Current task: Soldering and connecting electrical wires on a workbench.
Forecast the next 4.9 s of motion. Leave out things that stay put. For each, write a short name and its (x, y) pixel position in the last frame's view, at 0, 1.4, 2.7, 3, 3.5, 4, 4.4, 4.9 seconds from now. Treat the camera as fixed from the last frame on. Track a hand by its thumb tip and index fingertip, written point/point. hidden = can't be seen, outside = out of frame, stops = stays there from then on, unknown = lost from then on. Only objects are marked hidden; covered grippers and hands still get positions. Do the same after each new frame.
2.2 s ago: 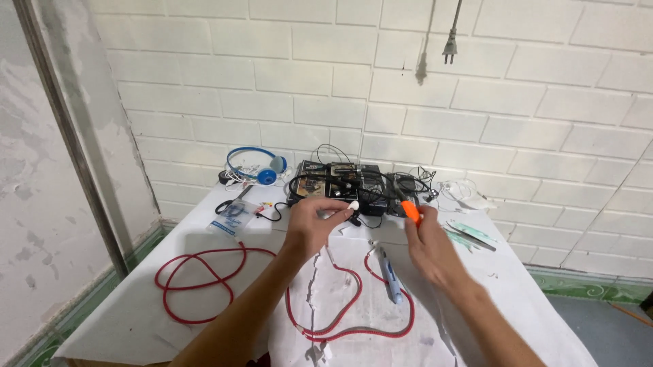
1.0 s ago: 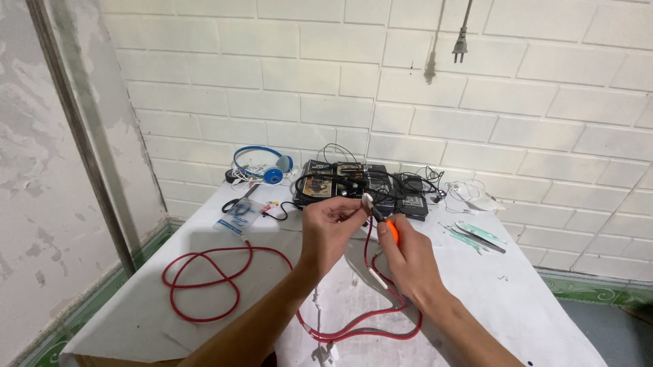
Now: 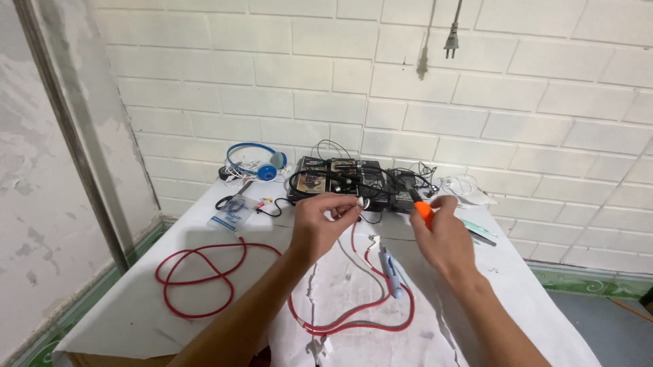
orange utility knife: (423, 212) (468, 265) stops
light blue craft knife: (392, 272) (392, 272) (397, 233) (396, 215) (409, 227) (393, 214) (417, 198) (405, 218)
left hand: (358, 209)/(360, 201) (364, 226)/(372, 209) (349, 228)/(343, 219) (346, 218)/(343, 210) (337, 207)/(334, 197) (349, 215)/(346, 205) (359, 226)/(362, 212) (358, 230)/(358, 216)
right hand: (414, 214)/(429, 213) (375, 230)/(378, 215) (391, 243)/(400, 242) (393, 221)/(397, 210) (404, 240)/(410, 222) (394, 220)/(393, 199) (431, 214)/(404, 191) (395, 209)/(396, 214)

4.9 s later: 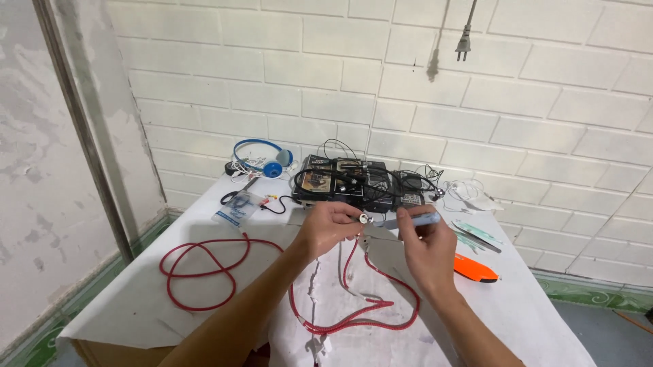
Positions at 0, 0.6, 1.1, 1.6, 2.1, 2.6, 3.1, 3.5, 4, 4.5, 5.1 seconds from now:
light blue craft knife: (410, 220) (408, 221) (407, 220) (407, 222) (406, 223) (406, 223) (406, 225) (405, 232) (383, 238) (384, 239) (390, 234)
left hand: (362, 230)/(363, 216) (362, 230)/(363, 220) (364, 225)/(365, 215) (365, 229)/(365, 217) (367, 227)/(366, 217) (365, 228)/(365, 216) (364, 233)/(365, 223) (351, 255)/(359, 249) stops
right hand: (400, 211)/(400, 216) (401, 213)/(400, 219) (399, 214)/(398, 216) (398, 214)/(397, 218) (398, 215)/(397, 219) (396, 216)/(395, 221) (394, 214)/(395, 220) (395, 222)/(400, 232) (373, 233)/(379, 237) (377, 234)/(379, 233) (378, 230)/(383, 233)

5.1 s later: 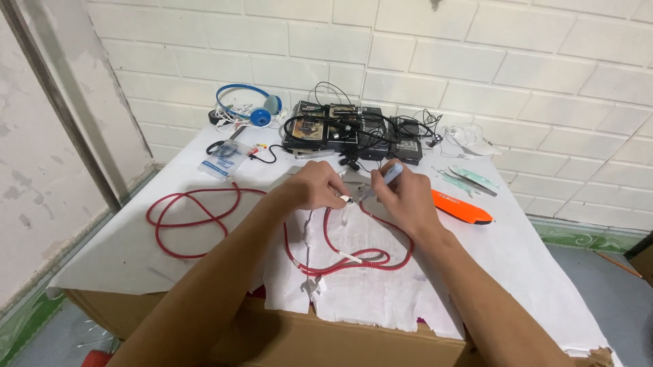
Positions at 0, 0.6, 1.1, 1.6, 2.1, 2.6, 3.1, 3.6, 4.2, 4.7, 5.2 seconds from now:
light blue craft knife: (385, 178) (379, 182) (378, 184) (383, 180) (379, 181) (379, 181) (380, 180) (398, 176) (387, 180) (401, 174) (382, 201)
right hand: (372, 175)/(377, 179) (368, 177)/(375, 184) (367, 177)/(374, 184) (373, 175)/(377, 183) (369, 176)/(374, 181) (369, 176)/(372, 182) (367, 176)/(370, 184) (389, 168)/(387, 179) (379, 174)/(378, 181) (390, 160)/(400, 183) (391, 201)/(408, 198)

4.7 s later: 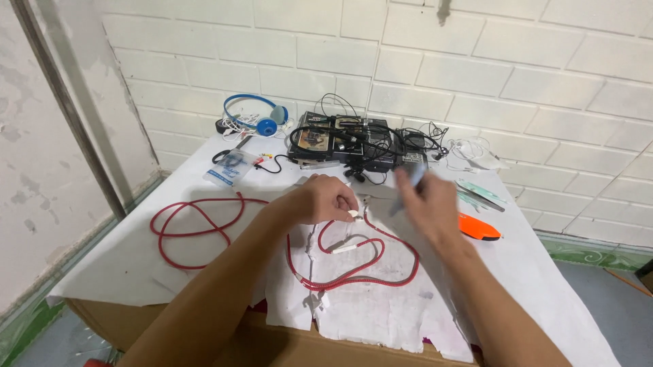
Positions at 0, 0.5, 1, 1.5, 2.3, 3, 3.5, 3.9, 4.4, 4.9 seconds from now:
light blue craft knife: (408, 188) (388, 214) (379, 227) (397, 192) (398, 200) hidden hidden hidden hidden hidden
short thin wire piece: hidden hidden hidden hidden (412, 198) (384, 176) (383, 176) (375, 180) (384, 181) (379, 188)
left hand: (352, 220)/(355, 211) (353, 212)/(355, 203) (356, 196)/(357, 185) (356, 195)/(358, 185) (370, 194)/(375, 181) (372, 200)/(369, 195) (370, 196)/(369, 193) (369, 199)/(369, 197) (374, 202)/(373, 202) (369, 211)/(366, 214)
right hand: (397, 173)/(407, 196) (397, 215)/(415, 212) (397, 245)/(412, 232) (406, 203)/(413, 201) (413, 180)/(407, 182) (380, 182)/(385, 172) (378, 182)/(381, 173) (374, 189)/(375, 181) (382, 188)/(379, 181) (377, 192)/(376, 187)

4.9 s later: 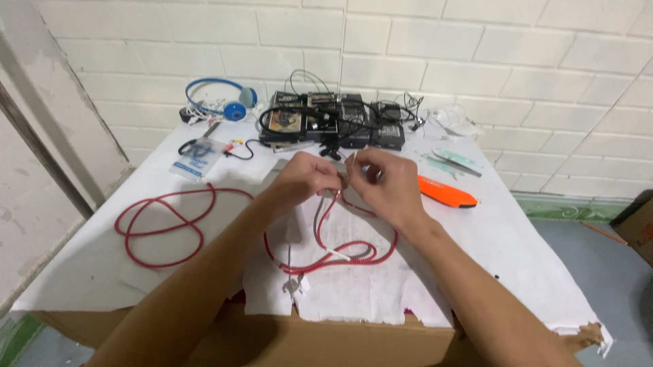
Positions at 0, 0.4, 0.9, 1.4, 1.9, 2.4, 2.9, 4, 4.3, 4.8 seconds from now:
left hand: (344, 188)/(341, 191) (343, 195)/(339, 197) (345, 192)/(339, 195) (345, 192)/(339, 195) (341, 191)/(340, 193) (341, 192)/(343, 193) (342, 196)/(340, 197) (320, 202)/(328, 193) (324, 214)/(335, 198) (335, 210)/(332, 197)
right hand: (349, 167)/(349, 162) (352, 171)/(353, 171) (351, 171)/(350, 170) (350, 169)/(348, 166) (352, 168)/(349, 164) (349, 171)/(349, 167) (349, 174)/(347, 170) (347, 188)/(346, 185) (343, 196)/(345, 197) (347, 193)/(344, 188)

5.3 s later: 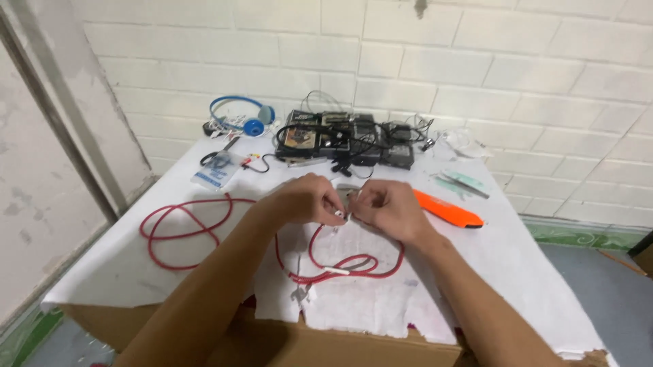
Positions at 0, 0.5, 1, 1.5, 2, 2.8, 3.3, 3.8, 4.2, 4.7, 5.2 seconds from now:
left hand: (342, 224)/(341, 211) (341, 223)/(343, 212) (342, 222)/(343, 212) (352, 205)/(351, 202) (345, 219)/(348, 204) (338, 224)/(349, 204) (345, 229)/(341, 209) (345, 227)/(341, 217) (345, 234)/(341, 217) (344, 231)/(344, 219) (340, 229)/(343, 217)
right hand: (357, 210)/(358, 207) (353, 213)/(352, 213) (358, 201)/(361, 201) (363, 184)/(365, 185) (361, 193)/(362, 195) (358, 197)/(362, 198) (355, 201)/(358, 204) (350, 210)/(354, 212) (346, 216)/(352, 218) (354, 208)/(361, 211) (354, 208)/(360, 211)

